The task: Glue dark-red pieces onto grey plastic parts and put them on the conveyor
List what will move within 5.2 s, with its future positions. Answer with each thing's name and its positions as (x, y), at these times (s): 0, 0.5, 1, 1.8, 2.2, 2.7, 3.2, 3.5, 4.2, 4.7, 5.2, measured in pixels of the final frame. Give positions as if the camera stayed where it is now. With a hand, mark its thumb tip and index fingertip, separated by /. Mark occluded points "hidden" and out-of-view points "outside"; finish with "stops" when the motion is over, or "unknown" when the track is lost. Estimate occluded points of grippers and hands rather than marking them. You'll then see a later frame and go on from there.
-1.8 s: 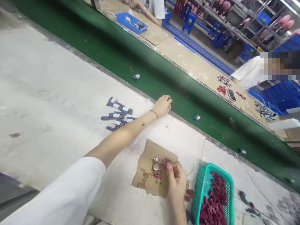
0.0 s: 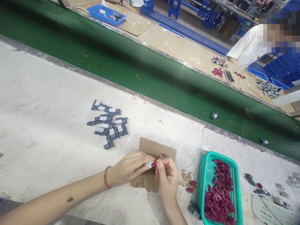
grey plastic part: (149, 165) (149, 164) (153, 170) (173, 102) (181, 105) stops
dark-red piece: (154, 164) (155, 165) (164, 175) (178, 103) (186, 105) stops
grey plastic part: hidden hidden hidden hidden hidden (123, 120) (122, 118) (134, 109) (143, 130) (142, 153) (141, 161)
dark-red piece: hidden hidden hidden (224, 188) (217, 192) (166, 173) (150, 170) (148, 168) (157, 165) (159, 163) (146, 165)
left hand: (148, 166)/(156, 162) (148, 164)/(152, 166) (148, 168)/(153, 164) (167, 100)/(168, 98) (147, 113)/(148, 109) (125, 123)/(129, 119) (128, 119)/(129, 121) (134, 121)/(137, 112) (145, 131)/(147, 128) (145, 152)/(148, 144) (148, 164)/(154, 158)
right hand: (160, 159)/(157, 170) (157, 160)/(154, 171) (164, 167)/(158, 178) (218, 186)/(215, 176) (216, 187)/(210, 184) (164, 164)/(165, 166) (156, 161)/(156, 169) (155, 161)/(154, 170) (162, 159)/(163, 169) (165, 158)/(164, 166) (155, 159)/(152, 164)

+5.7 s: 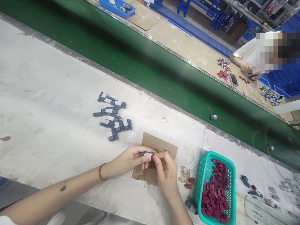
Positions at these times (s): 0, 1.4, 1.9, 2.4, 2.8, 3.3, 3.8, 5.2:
grey plastic part: (148, 155) (153, 121) (170, 98) (233, 131) stops
dark-red piece: (154, 156) (185, 137) (184, 103) (195, 105) stops
grey plastic part: hidden hidden hidden (128, 128) (128, 129) (131, 123) (145, 161) (148, 146)
dark-red piece: hidden hidden (220, 198) (184, 172) (168, 167) (166, 163) (159, 166) (157, 159)
left hand: (153, 159)/(157, 157) (163, 129)/(164, 123) (171, 102)/(173, 96) (132, 134)/(136, 124) (130, 130)/(133, 126) (133, 123)/(134, 125) (158, 166)/(155, 167) (151, 151)/(153, 142)
right hand: (155, 155)/(152, 163) (206, 189)/(201, 183) (225, 200)/(220, 194) (186, 173)/(181, 164) (165, 169)/(166, 164) (165, 165)/(162, 159) (156, 169)/(158, 168) (158, 159)/(157, 166)

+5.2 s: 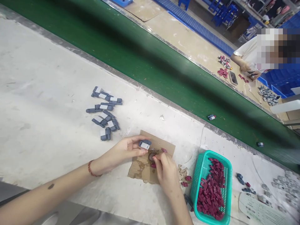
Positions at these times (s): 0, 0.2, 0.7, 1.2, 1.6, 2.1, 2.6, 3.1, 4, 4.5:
grey plastic part: (145, 144) (146, 146) (147, 153) (148, 159) (148, 160) (152, 171) (177, 125) (197, 106) stops
dark-red piece: (154, 158) (153, 161) (160, 158) (157, 161) (155, 161) (161, 176) (183, 126) (201, 106) stops
grey plastic part: hidden hidden hidden hidden hidden hidden hidden hidden (118, 127) (139, 144)
dark-red piece: hidden hidden hidden hidden hidden hidden hidden (221, 177) (155, 163) (154, 162)
left hand: (148, 150)/(150, 140) (149, 151)/(151, 145) (146, 155)/(152, 152) (149, 162)/(153, 160) (148, 162)/(152, 161) (150, 169)/(145, 175) (170, 122)/(166, 120) (169, 97)/(170, 94) (120, 127)/(122, 124) (144, 143)/(145, 138)
right hand: (156, 157)/(154, 164) (156, 158)/(154, 165) (163, 155)/(162, 159) (163, 157)/(162, 163) (158, 158)/(156, 164) (153, 170)/(148, 176) (215, 171)/(211, 170) (227, 178)/(218, 169) (157, 163)/(152, 160) (156, 161)/(151, 159)

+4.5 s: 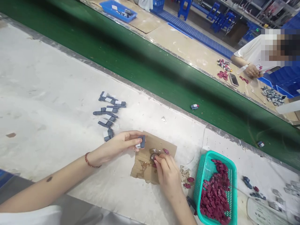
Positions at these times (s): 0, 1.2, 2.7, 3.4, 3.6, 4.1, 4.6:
grey plastic part: (140, 142) (152, 155) (159, 167) (179, 100) (186, 102) stops
dark-red piece: (155, 160) (159, 160) (170, 170) (183, 101) (190, 102) stops
grey plastic part: (120, 104) (120, 104) (120, 104) (120, 104) (121, 103) (124, 102) (146, 136)
dark-red piece: hidden hidden hidden hidden (213, 185) (170, 161) (153, 153)
left hand: (146, 141)/(147, 137) (150, 153)/(151, 156) (149, 171)/(155, 170) (174, 99)/(175, 97) (156, 101)/(158, 99) (124, 103)/(127, 101) (152, 139)/(152, 137)
right hand: (157, 160)/(152, 158) (162, 162)/(159, 161) (162, 173)/(155, 169) (209, 187)/(204, 187) (212, 188)/(207, 182) (172, 157)/(168, 162) (156, 157)/(152, 160)

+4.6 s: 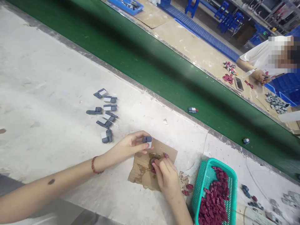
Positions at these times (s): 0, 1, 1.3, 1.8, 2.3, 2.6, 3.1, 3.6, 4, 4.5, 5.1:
grey plastic part: (147, 142) (154, 154) (154, 158) (154, 159) (158, 166) (165, 164) (184, 106) (193, 108) stops
dark-red piece: (154, 162) (161, 160) (163, 161) (159, 161) (166, 167) (175, 168) (189, 108) (197, 108) stops
grey plastic part: hidden hidden hidden hidden hidden hidden hidden (116, 109) (113, 110) (148, 146) (151, 151)
dark-red piece: hidden hidden hidden hidden hidden hidden hidden (203, 196) (170, 175) (154, 167) (163, 164)
left hand: (153, 146)/(153, 142) (155, 157)/(153, 152) (155, 163)/(151, 156) (154, 163)/(150, 159) (155, 170)/(150, 165) (156, 163)/(151, 157) (178, 104)/(177, 102) (123, 113)/(123, 108) (117, 113)/(118, 106) (152, 146)/(151, 137) (153, 157)/(157, 145)
right hand: (156, 164)/(151, 166) (163, 162)/(158, 165) (167, 162)/(163, 163) (161, 164)/(156, 166) (158, 165)/(153, 169) (187, 182)/(181, 177) (210, 195)/(205, 195) (192, 188)/(188, 185) (167, 164)/(162, 166) (155, 164)/(151, 168) (163, 161)/(158, 164)

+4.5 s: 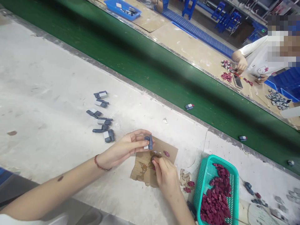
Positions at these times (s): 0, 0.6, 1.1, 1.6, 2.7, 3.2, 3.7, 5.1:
grey plastic part: (148, 142) (151, 147) (154, 153) (154, 157) (172, 142) (188, 106) stops
dark-red piece: (154, 161) (162, 158) (168, 159) (164, 158) (180, 145) (193, 107) stops
grey plastic part: (101, 94) (101, 94) (101, 94) (101, 94) (101, 94) (101, 94) (104, 92) (148, 148)
dark-red piece: hidden hidden hidden hidden hidden (209, 197) (167, 168) (161, 158)
left hand: (152, 143)/(151, 135) (153, 153)/(157, 143) (154, 155)/(158, 155) (154, 158)/(158, 159) (165, 140)/(166, 137) (165, 98)/(166, 96) (110, 96)/(112, 93) (149, 151)/(151, 148)
right hand: (156, 160)/(152, 165) (163, 158)/(159, 161) (171, 157)/(166, 159) (165, 157)/(159, 159) (212, 195)/(208, 189) (209, 200)/(205, 192) (166, 170)/(165, 167) (164, 160)/(158, 159)

